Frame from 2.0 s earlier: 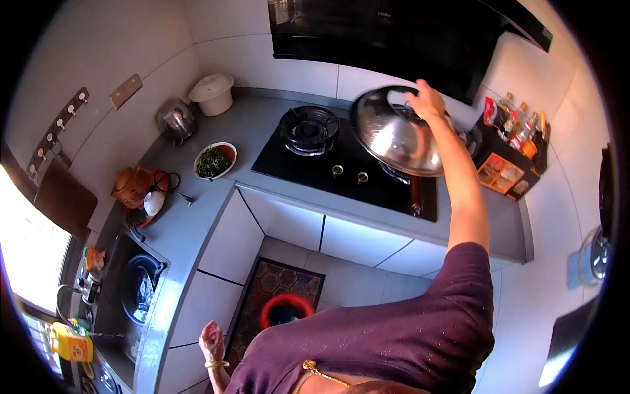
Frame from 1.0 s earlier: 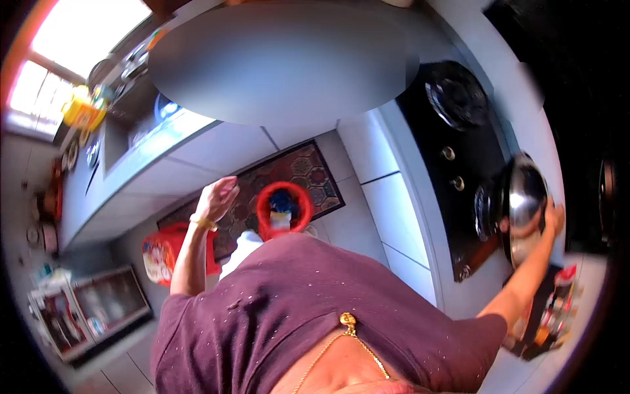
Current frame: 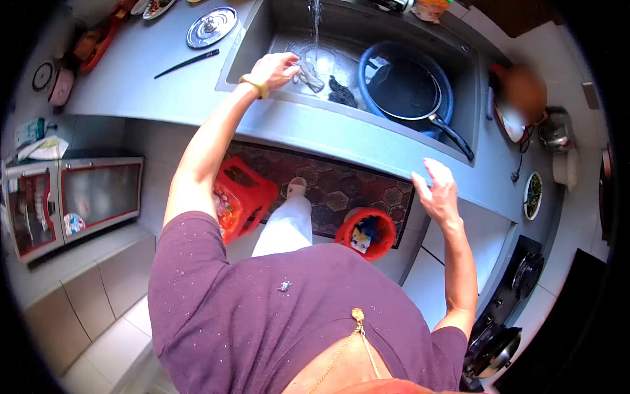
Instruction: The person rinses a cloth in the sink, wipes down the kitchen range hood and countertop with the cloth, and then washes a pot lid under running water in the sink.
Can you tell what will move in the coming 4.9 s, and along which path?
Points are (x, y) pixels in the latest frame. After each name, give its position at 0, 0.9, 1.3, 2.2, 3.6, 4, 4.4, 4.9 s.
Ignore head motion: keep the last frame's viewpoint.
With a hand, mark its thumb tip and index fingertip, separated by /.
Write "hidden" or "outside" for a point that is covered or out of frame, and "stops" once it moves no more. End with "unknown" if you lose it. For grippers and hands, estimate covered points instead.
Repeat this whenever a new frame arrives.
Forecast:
grey dishcloth: (307, 75) (326, 46) (313, 18) (319, 25) (296, 43) (276, 44) (255, 16) outside
left hand: (297, 68)/(295, 59) (322, 32)/(321, 34) outside outside/(322, 8) (259, 52)/(275, 35) (259, 17)/(265, 19) outside unknown
right hand: (416, 177)/(427, 164) (344, 28)/(332, 47) outside/(318, 5) (289, 22)/(297, 23) (297, 16)/(301, 12) (288, 25)/(291, 18) (298, 27)/(296, 34) (326, 80)/(325, 79)

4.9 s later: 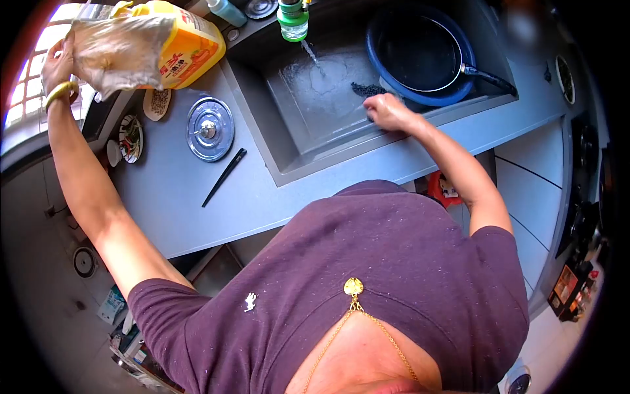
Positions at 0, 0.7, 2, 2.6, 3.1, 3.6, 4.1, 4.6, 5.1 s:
grey dishcloth: (120, 51) (135, 51) stops
white cloth: (386, 91) (361, 99) (296, 61) (305, 60) (315, 47) (289, 50) (311, 22) (310, 89) (359, 106)
white cloth: hidden hidden (297, 64) (306, 58) (315, 53) (314, 66) (314, 80) (313, 95) (391, 93)
dark steel wool scrubber: (366, 91) (366, 91) (304, 110) (379, 26) outside hidden hidden hidden hidden
chrome faucet with green nozzle: (292, 16) (292, 16) (292, 16) (292, 16) (292, 16) (292, 16) outside outside outside
left hand: (74, 36)/(67, 43) (165, 44)/(167, 35) (285, 37)/(300, 36) (299, 37)/(303, 37) (280, 33)/(306, 14) (263, 27)/(280, 38) (289, 5)/(307, 15) (306, 84)/(305, 71) (348, 94)/(342, 93)
right hand: (370, 110)/(365, 107) (367, 103)/(367, 102) (307, 123)/(297, 114) (378, 32)/(373, 24) outside outside outside (310, 108)/(307, 99) (396, 107)/(391, 99)

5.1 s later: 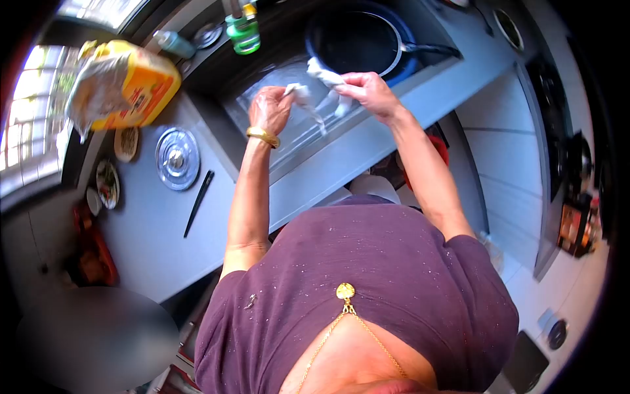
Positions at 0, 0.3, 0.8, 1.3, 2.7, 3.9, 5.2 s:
white cloth: (305, 102) (379, 79) (496, 171) (522, 200) (575, 217) hidden hidden
white cloth: (330, 81) (392, 75) (503, 174) (544, 225) (574, 233) hidden hidden
left hand: (292, 93)/(287, 95) (373, 78)/(373, 74) (507, 159)/(504, 156) (533, 199)/(530, 196) (584, 213)/(581, 215) unknown
right hand: (337, 91)/(331, 86) (400, 95)/(391, 85) (506, 186)/(500, 177) (556, 221)/(554, 221) (582, 238)/(581, 235) unknown

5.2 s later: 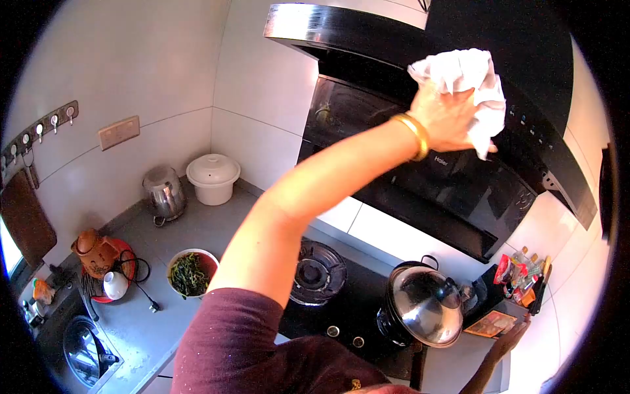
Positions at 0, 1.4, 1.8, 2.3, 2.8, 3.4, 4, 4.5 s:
white cloth: (468, 91) (439, 55) (550, 152) (550, 139) (363, 37) (511, 112) (391, 38) (431, 72)
left hand: (488, 151)/(490, 95) (492, 104)/(485, 58) (574, 210)/(573, 154) (561, 174)/(566, 159) (394, 61)/(390, 46) (537, 119)/(530, 130) (428, 70)/(428, 30) (469, 94)/(469, 80)
right hand: (522, 323)/(529, 314) (500, 351)/(501, 344) outside outside (492, 392)/(492, 388) (493, 356)/(494, 347) (485, 366)/(481, 357) (490, 355)/(487, 349)

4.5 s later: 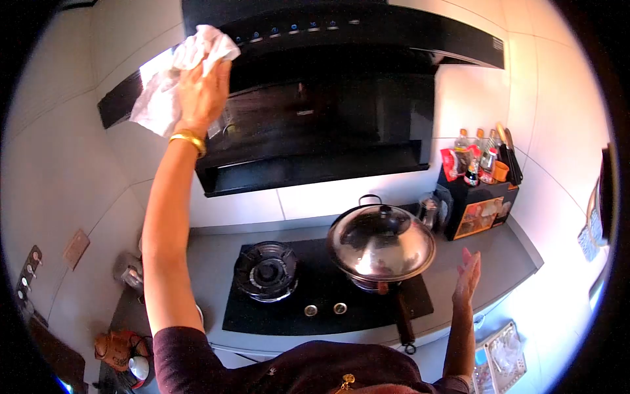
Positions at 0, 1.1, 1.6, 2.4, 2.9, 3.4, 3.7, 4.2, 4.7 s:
white cloth: (179, 79) (510, 169) (492, 182) (486, 50) (493, 59) (444, 78) (441, 136) (456, 80) (429, 126)
left hand: (224, 61)/(220, 50) (523, 138)/(521, 137) (485, 215)/(483, 197) (477, 288)/(473, 277) (454, 322)/(448, 319) (439, 335)/(431, 334) (430, 323)/(421, 324) (438, 332)/(430, 333) (432, 324)/(418, 326)
right hand: (477, 255)/(473, 249) (529, 204)/(510, 197) (498, 163)/(488, 161) (498, 48)/(491, 40) (491, 49)/(484, 49) (441, 65)/(439, 60) (441, 126)/(438, 124) (452, 80)/(454, 70) (431, 124)/(428, 117)

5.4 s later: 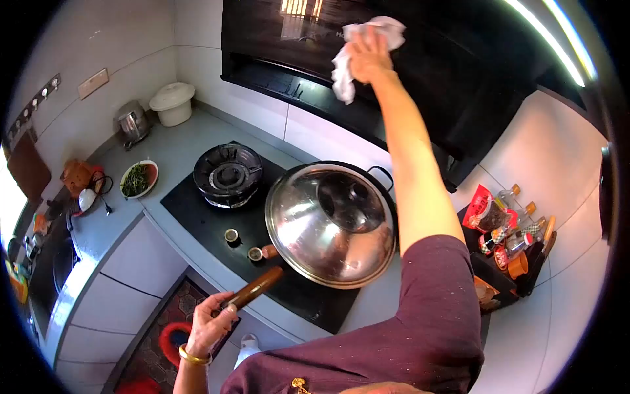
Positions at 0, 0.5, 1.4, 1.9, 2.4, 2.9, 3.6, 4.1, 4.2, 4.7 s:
white cloth: (362, 51) (472, 143) (320, 39) (475, 132) (329, 45) (515, 92) outside outside outside outside
left hand: (234, 309)/(233, 297) (225, 303)/(232, 285) (218, 287)/(224, 275) (221, 287)/(229, 273) (221, 288)/(227, 274) (222, 287)/(228, 275) (184, 272)/(206, 262) (143, 227)/(160, 219) (139, 220)/(154, 212) (129, 195)/(142, 189)
right hand: (359, 56)/(355, 41) (468, 143)/(474, 127) (315, 55)/(309, 44) (454, 134)/(458, 123) (329, 39)/(327, 31) (531, 91)/(525, 87) outside outside outside outside

